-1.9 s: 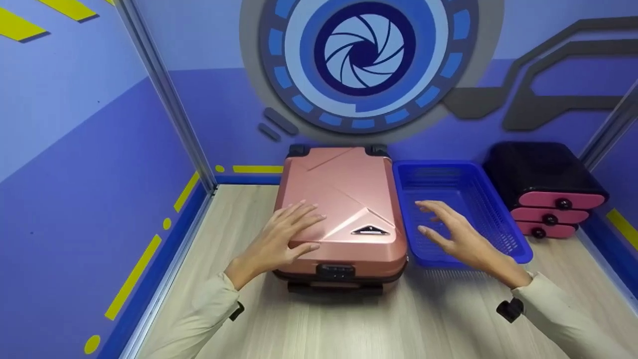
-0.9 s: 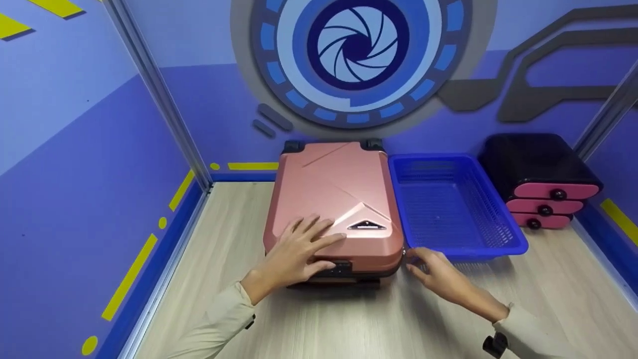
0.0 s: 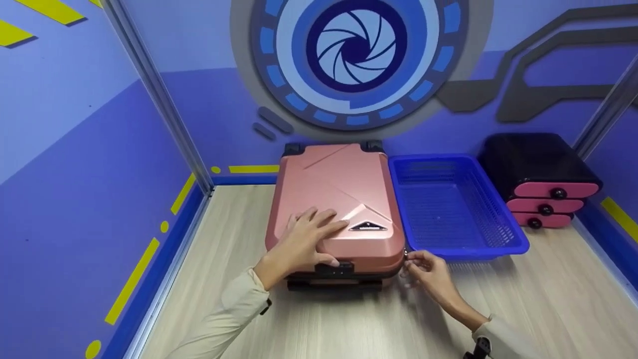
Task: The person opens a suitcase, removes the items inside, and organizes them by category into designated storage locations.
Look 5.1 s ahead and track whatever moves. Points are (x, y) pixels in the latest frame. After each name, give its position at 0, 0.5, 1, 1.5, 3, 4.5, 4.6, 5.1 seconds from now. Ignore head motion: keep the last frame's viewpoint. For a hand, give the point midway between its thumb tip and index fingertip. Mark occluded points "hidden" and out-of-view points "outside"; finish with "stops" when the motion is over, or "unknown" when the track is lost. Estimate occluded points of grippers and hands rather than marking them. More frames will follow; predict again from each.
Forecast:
left hand: (347, 246) (347, 245) (349, 245) (350, 244) (347, 243) (341, 247) (341, 247) (330, 251)
right hand: (408, 265) (408, 266) (398, 292) (366, 292) (301, 293) (346, 264) (356, 248) (393, 191)

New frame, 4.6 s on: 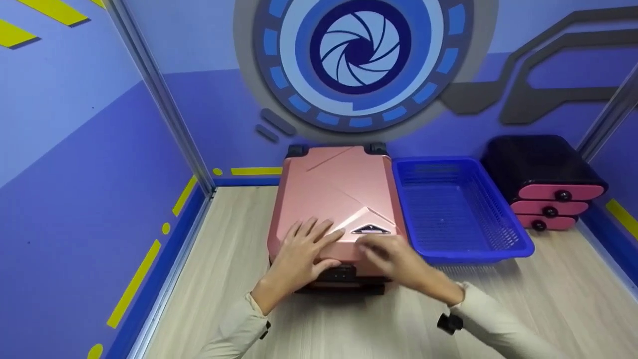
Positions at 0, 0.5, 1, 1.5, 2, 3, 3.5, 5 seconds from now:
left hand: (345, 250) (334, 254) (312, 257) (293, 278) (292, 287) (294, 291) (288, 291) (269, 261)
right hand: (361, 251) (397, 193) (393, 195) stops

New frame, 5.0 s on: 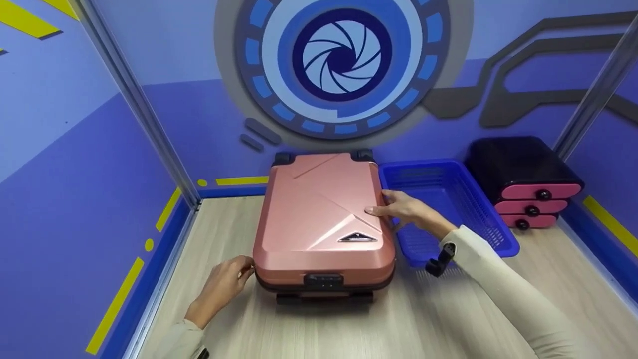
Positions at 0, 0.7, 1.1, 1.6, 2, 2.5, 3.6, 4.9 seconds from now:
pink hard-shell suitcase: (325, 223) (313, 236) (303, 242) (304, 225) (305, 220) stops
left hand: (257, 274) (261, 325) (310, 338) (354, 300) (362, 285) (360, 281) (343, 283) (243, 280)
right hand: (378, 204) (359, 198) (352, 195) (369, 209) (367, 197) stops

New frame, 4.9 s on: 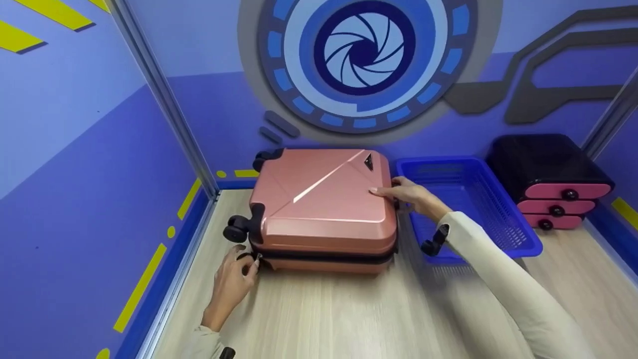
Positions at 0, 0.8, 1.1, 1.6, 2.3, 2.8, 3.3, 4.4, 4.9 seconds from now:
pink hard-shell suitcase: (324, 208) (323, 209) (325, 210) (321, 210) (322, 222) (321, 223) (321, 223) (319, 222) (327, 218)
left hand: (261, 269) (267, 271) (275, 279) (300, 294) (384, 311) (368, 318) (328, 316) (276, 285) (306, 293)
right hand: (386, 188) (380, 218) (384, 209) (394, 202) (376, 210) (377, 206) (377, 206) (386, 209) (383, 203)

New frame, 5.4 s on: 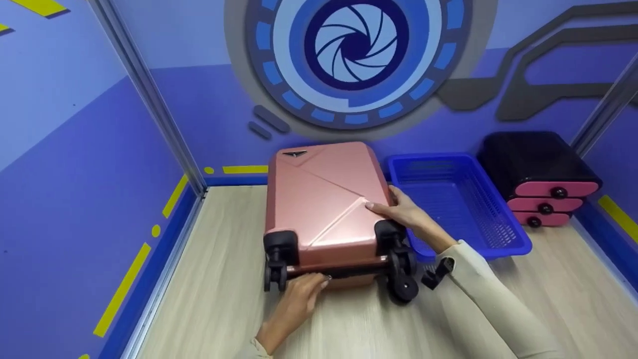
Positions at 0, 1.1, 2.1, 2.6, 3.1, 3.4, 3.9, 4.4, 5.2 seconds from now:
pink hard-shell suitcase: (329, 212) (333, 210) (335, 210) (333, 210) (333, 210) (334, 210) (335, 209) (334, 210) (327, 199)
left hand: (329, 287) (280, 284) (261, 260) (335, 252) (396, 249) (401, 246) (403, 243) (402, 240) (344, 202)
right hand: (378, 199) (388, 195) (390, 197) (411, 207) (432, 215) (431, 232) (458, 238) (511, 227) (519, 229)

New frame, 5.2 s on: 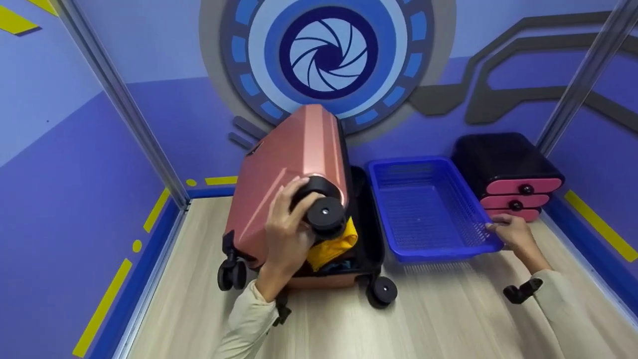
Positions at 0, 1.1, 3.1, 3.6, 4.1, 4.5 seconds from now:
pink hard-shell suitcase: (304, 204) (259, 207) (257, 227) stops
left hand: (319, 206) (136, 211) (150, 289) (149, 280) (213, 246) (250, 236)
right hand: (491, 226) (485, 227) (491, 225) (491, 225) (493, 219) (461, 197)

